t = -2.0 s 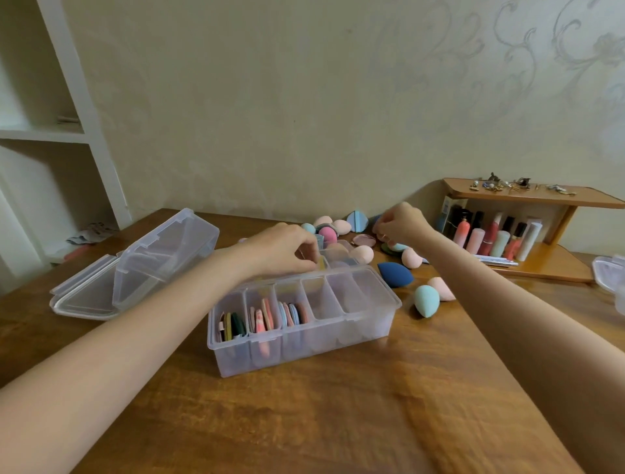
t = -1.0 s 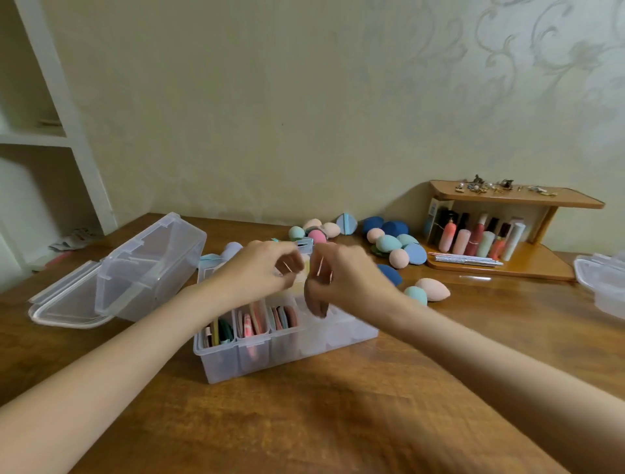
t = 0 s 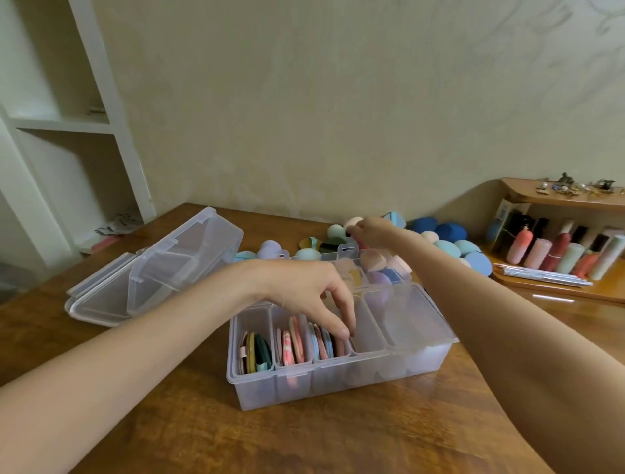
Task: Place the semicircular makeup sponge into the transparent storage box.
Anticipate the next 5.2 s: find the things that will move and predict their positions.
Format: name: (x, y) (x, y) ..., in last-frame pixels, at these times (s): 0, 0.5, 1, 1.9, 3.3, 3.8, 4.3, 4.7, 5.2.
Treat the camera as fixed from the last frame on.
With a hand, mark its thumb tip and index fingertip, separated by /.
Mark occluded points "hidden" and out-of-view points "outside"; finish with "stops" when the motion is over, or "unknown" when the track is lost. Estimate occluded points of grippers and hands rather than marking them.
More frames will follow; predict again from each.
mint green flat puff: (353, 233) (378, 221) (369, 261) (353, 338) (355, 338) (355, 341) stops
blue flat puff: (478, 263) (478, 263) (478, 263) (480, 271) (404, 242) (364, 329) (364, 340) stops
left hand: (350, 328)/(358, 330) (352, 332)/(360, 332) (345, 336)/(358, 333) (354, 331)/(359, 331) (356, 330)/(362, 328) (351, 328)/(361, 323) (364, 297)/(373, 296) (370, 284)/(375, 284) (369, 283)/(372, 282)
right hand: (355, 234)/(357, 232) (383, 209)/(380, 207) (357, 318)/(356, 313) (473, 261)/(472, 247) (399, 228)/(403, 222) (360, 310)/(362, 299) (398, 255)/(388, 261) (398, 222)/(391, 217) (385, 208)/(390, 220)

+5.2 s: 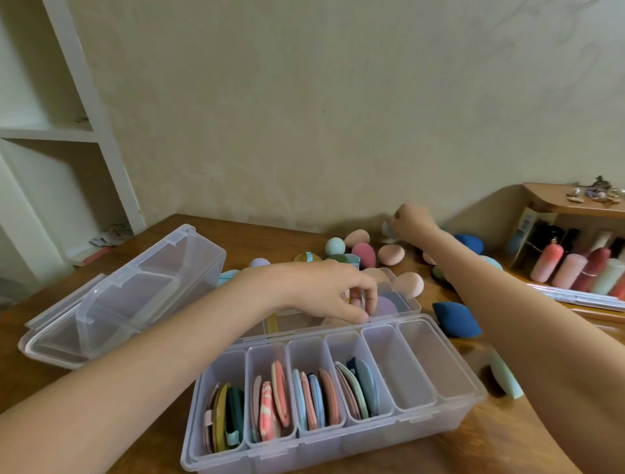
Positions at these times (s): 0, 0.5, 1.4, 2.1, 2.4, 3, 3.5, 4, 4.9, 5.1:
light blue flat puff with ribbon: (391, 231) (402, 258) (393, 410) (393, 410) (393, 410) (393, 410) (393, 410) (393, 410) (393, 410) (399, 424)
dark green flat puff: (441, 276) (441, 276) (441, 276) (440, 260) (438, 249) (405, 405) (411, 438) stops
dark green flat puff: (344, 261) (344, 261) (344, 261) (344, 261) (344, 261) (344, 261) (344, 261) (329, 270) (426, 367) (433, 377)
left hand: (371, 314)/(375, 312) (363, 330)/(370, 314) (366, 375)/(381, 370) (364, 368)/(375, 359) (363, 370)/(376, 364) (373, 386)/(388, 368) (353, 355)/(369, 335) (328, 329)/(336, 322) (406, 433)/(444, 404) (408, 442)/(437, 404)
right hand: (390, 217)/(396, 230) (391, 249)/(403, 257) (462, 270)/(447, 260) (455, 261)/(458, 266) (444, 220)/(439, 213) (393, 335)/(384, 337) (378, 259)/(370, 268) (339, 258)/(334, 257) (424, 344)/(415, 332) (422, 349)/(415, 335)

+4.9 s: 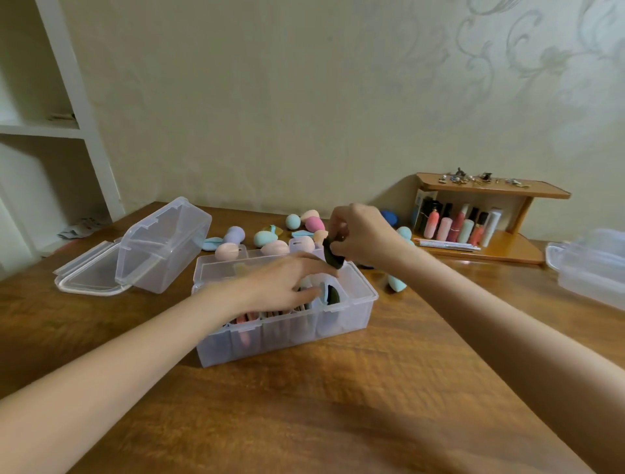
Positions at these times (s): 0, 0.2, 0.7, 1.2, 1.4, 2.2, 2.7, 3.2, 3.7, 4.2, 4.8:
dark green flat puff: (333, 252) (337, 258) (335, 268) (329, 296) stops
mustard yellow flat puff: (273, 231) (273, 231) (273, 231) (273, 231) (273, 231) (264, 213) (357, 227) (350, 290) stops
light blue flat puff: (303, 235) (303, 235) (303, 235) (303, 235) (303, 235) (303, 235) (303, 235) (303, 235) (303, 235) (306, 225) (310, 210)
left hand: (323, 286)/(344, 275) (324, 289)/(340, 275) (329, 298)/(330, 297) (322, 294)/(329, 293) (318, 275)/(328, 274) (273, 251)/(284, 253) (323, 266)/(330, 271) (321, 287)/(318, 289) (324, 271)/(335, 269) (289, 261)/(297, 264) (309, 253)/(322, 249)
right hand: (334, 244)/(329, 239) (333, 248)/(330, 242) (329, 255)/(328, 246) (324, 284)/(326, 277) (320, 264)/(320, 263) (264, 208)/(274, 212) (344, 237)/(345, 231) (339, 284)/(342, 279) (334, 250)/(336, 254) (278, 228)/(295, 227) (307, 201)/(307, 197)

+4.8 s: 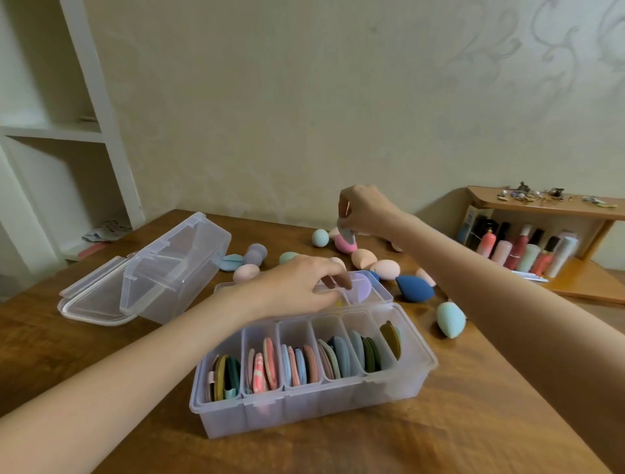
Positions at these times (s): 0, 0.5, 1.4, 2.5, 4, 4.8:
light blue flat puff: (347, 232) (413, 325) (402, 339) hidden hidden (368, 359)
teal flat puff: (230, 262) (230, 262) (230, 262) (230, 262) (421, 318) (381, 367)
left hand: (348, 291)/(364, 286) (394, 338)/(399, 341) (385, 339)/(387, 349) (209, 245)/(222, 245) (388, 339)/(410, 324) (312, 299)/(327, 295)
right hand: (343, 221)/(343, 216) (404, 300)/(401, 292) (390, 316)/(391, 308) (240, 241)/(247, 244) (397, 298)/(394, 281) (375, 286)/(373, 298)

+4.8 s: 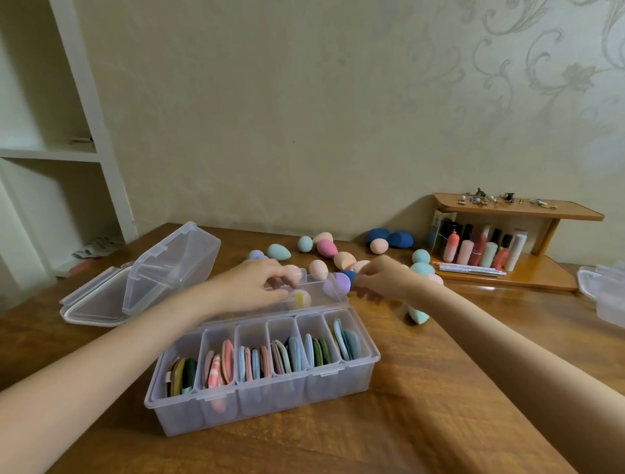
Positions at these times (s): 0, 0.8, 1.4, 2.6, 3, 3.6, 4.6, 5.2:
purple flat puff: (337, 284) (343, 266) (356, 308) (332, 317) (330, 332) (330, 333) hidden (332, 341)
left hand: (293, 290)/(306, 286) (299, 281)/(310, 270) (337, 335)/(367, 325) (301, 352)/(327, 337) (301, 348)/(322, 336) (317, 341)/(320, 342) (310, 335)/(311, 341) (241, 306)/(249, 295)
right hand: (348, 279)/(348, 290) (346, 251)/(352, 247) (335, 290)/(335, 282) (319, 293)/(321, 290) (309, 312)/(314, 309) (321, 350)/(319, 334) (315, 345)/(312, 328) (336, 299)/(340, 278)

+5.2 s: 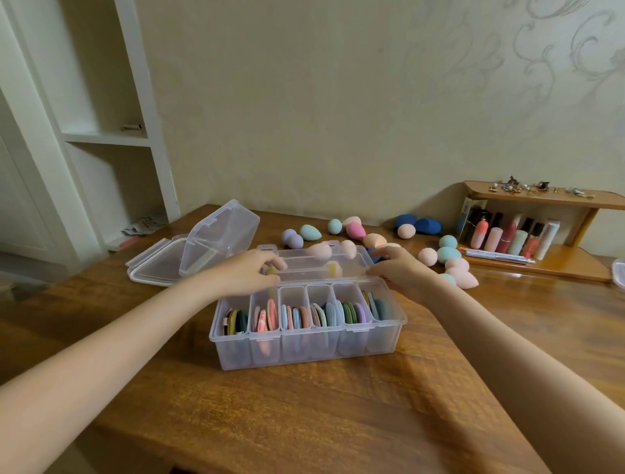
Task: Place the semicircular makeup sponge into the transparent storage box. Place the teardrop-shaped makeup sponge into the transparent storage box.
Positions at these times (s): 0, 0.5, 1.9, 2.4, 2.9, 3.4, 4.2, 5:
clear divided storage box with yellow handle: (309, 323) (349, 312) (311, 172) (269, 198) stops
clear box with white-rimmed hinged lid: (218, 238) (218, 238) (218, 238) (217, 242) (224, 244) (235, 271) (267, 287) (274, 285)
peach teardrop makeup sponge: (272, 262) (272, 262) (272, 262) (272, 262) (272, 262) (323, 215) (242, 267) (237, 278)
left hand: (282, 273)/(289, 265) (299, 216)/(301, 202) (265, 162)/(265, 151) (249, 218)/(243, 203) (258, 222)/(251, 197) (279, 266)/(298, 253) (252, 275)/(246, 252) (235, 271)/(245, 258)
right hand: (366, 273)/(370, 256) (401, 230)/(407, 222) (358, 161)/(356, 142) (300, 196)/(295, 185) (268, 271)/(265, 257) (319, 209)/(315, 200) (237, 266)/(249, 269) (329, 258)/(333, 248)

